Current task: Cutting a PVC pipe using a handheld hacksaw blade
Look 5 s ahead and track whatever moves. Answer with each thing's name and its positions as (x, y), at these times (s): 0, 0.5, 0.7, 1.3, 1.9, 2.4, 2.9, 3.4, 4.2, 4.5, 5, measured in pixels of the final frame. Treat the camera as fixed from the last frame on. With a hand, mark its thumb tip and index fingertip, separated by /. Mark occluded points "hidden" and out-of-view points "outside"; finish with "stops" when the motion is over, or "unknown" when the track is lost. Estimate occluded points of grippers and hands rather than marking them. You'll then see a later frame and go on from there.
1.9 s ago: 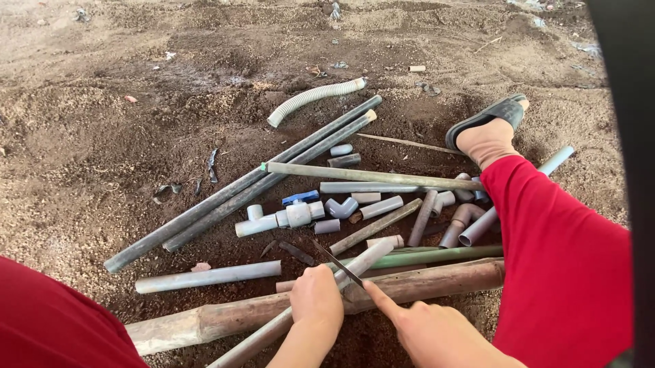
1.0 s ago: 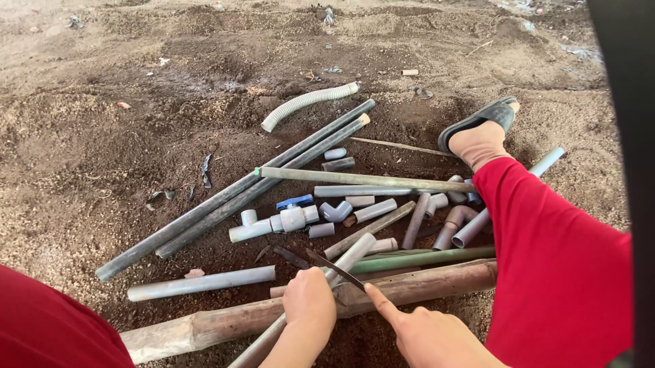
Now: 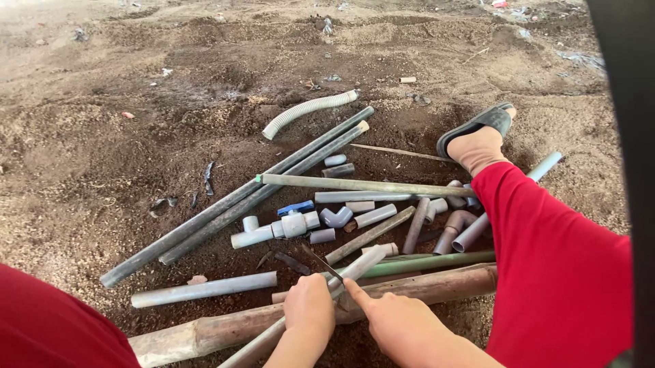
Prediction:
dark hacksaw blade: (330, 270) (341, 282) (330, 269) (340, 280) (348, 287) (326, 269) (342, 284) (338, 280) (344, 283) (339, 280) (353, 290)
right hand: (381, 321)/(352, 278) (412, 355)/(375, 298) (379, 321)/(353, 277) (402, 346)/(372, 295) (420, 364)/(383, 306) (379, 318)/(348, 277) (414, 350)/(375, 300) (408, 355)/(370, 299) (423, 359)/(379, 303) (405, 351)/(373, 297) outside/(391, 311)

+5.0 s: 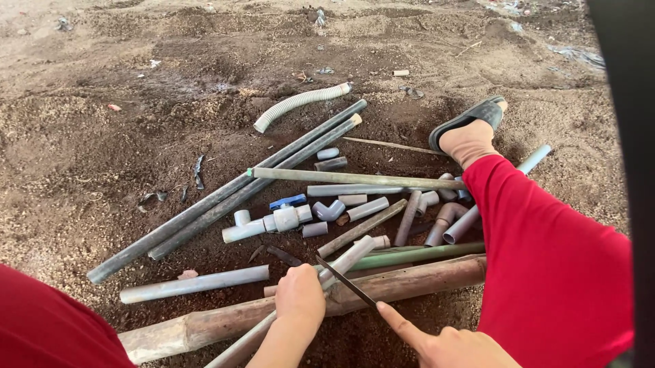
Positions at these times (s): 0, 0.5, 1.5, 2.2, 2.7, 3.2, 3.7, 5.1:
dark hacksaw blade: (347, 282) (322, 262) (350, 283) (351, 282) (326, 261) (332, 267) (351, 284) (351, 283)
right hand: (422, 358)/(385, 303) (375, 308)/(346, 269) (427, 359)/(392, 304) (426, 356)/(394, 305) (385, 321)/(356, 272) (393, 330)/(365, 280) (421, 356)/(393, 303) (430, 360)/(394, 305)

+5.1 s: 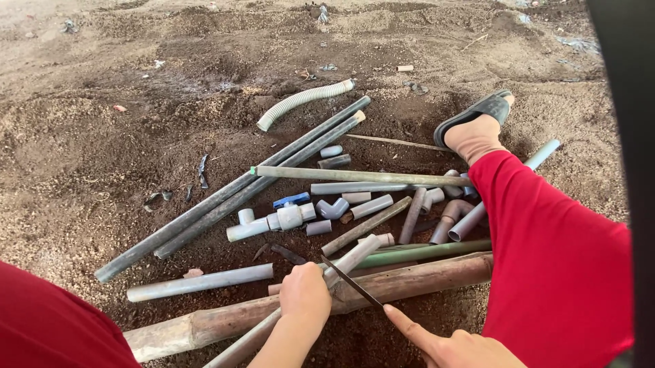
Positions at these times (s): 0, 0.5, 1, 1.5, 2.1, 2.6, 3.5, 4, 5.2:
dark hacksaw blade: (353, 283) (327, 263) (331, 264) (350, 283) (342, 277) (325, 261) (334, 267) (326, 263) (355, 285)
right hand: (433, 360)/(396, 304) (384, 316)/(354, 274) (387, 321)/(358, 278) (427, 354)/(386, 305) (416, 346)/(378, 294) (373, 312)/(345, 270) (394, 317)/(363, 279) (378, 316)/(350, 274) (429, 355)/(392, 305)

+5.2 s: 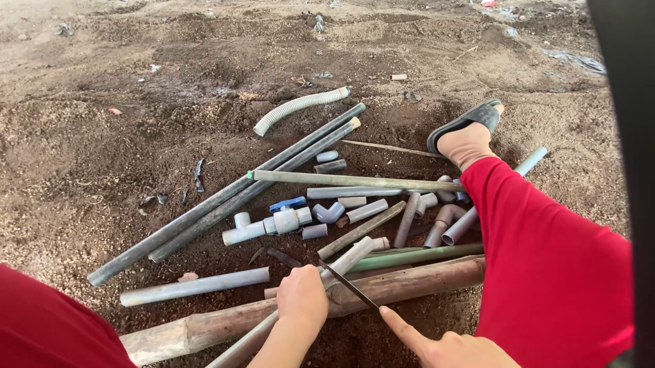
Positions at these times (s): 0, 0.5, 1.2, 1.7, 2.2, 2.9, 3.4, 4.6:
dark hacksaw blade: (350, 286) (329, 268) (325, 264) (334, 272) (343, 282) (348, 285) (329, 269) (325, 266)
right hand: (423, 355)/(386, 306) (387, 323)/(359, 278) (374, 318)/(351, 276) (398, 333)/(367, 290) (418, 354)/(377, 301) (422, 357)/(388, 306) (389, 325)/(357, 282) (378, 319)/(350, 281)

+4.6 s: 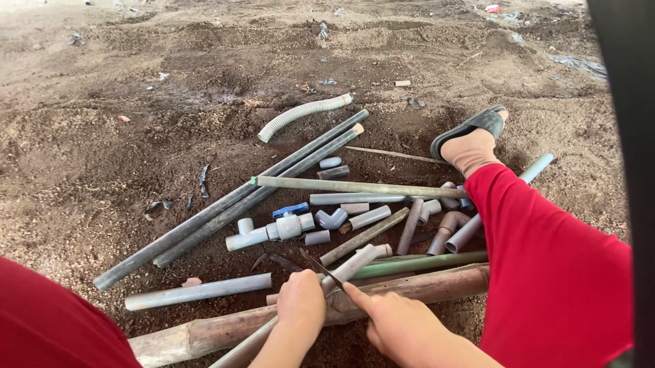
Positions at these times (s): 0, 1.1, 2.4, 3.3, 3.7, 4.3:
dark hacksaw blade: (326, 272) (347, 289) (328, 273) (346, 289) (324, 269) (342, 286)
right hand: (379, 326)/(351, 287) (428, 366)/(381, 310) (384, 327)/(354, 284) (412, 360)/(379, 307) (369, 320)/(345, 278) (411, 362)/(376, 306)

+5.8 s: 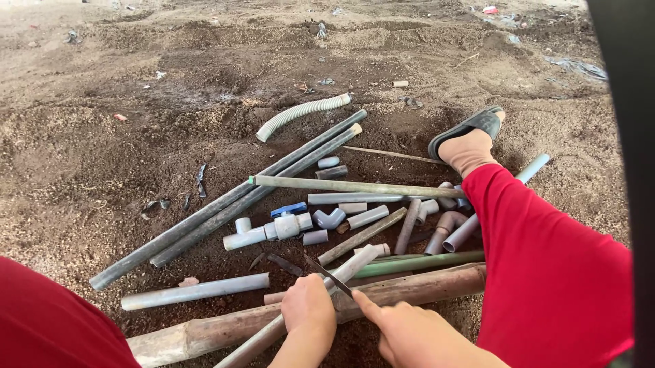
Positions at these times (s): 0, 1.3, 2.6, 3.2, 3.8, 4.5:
dark hacksaw blade: (334, 279) (344, 290) (328, 277) (324, 274) stops
right hand: (390, 340)/(361, 294) (416, 364)/(377, 312) (387, 341)/(357, 291) (375, 323)/(349, 283) stops

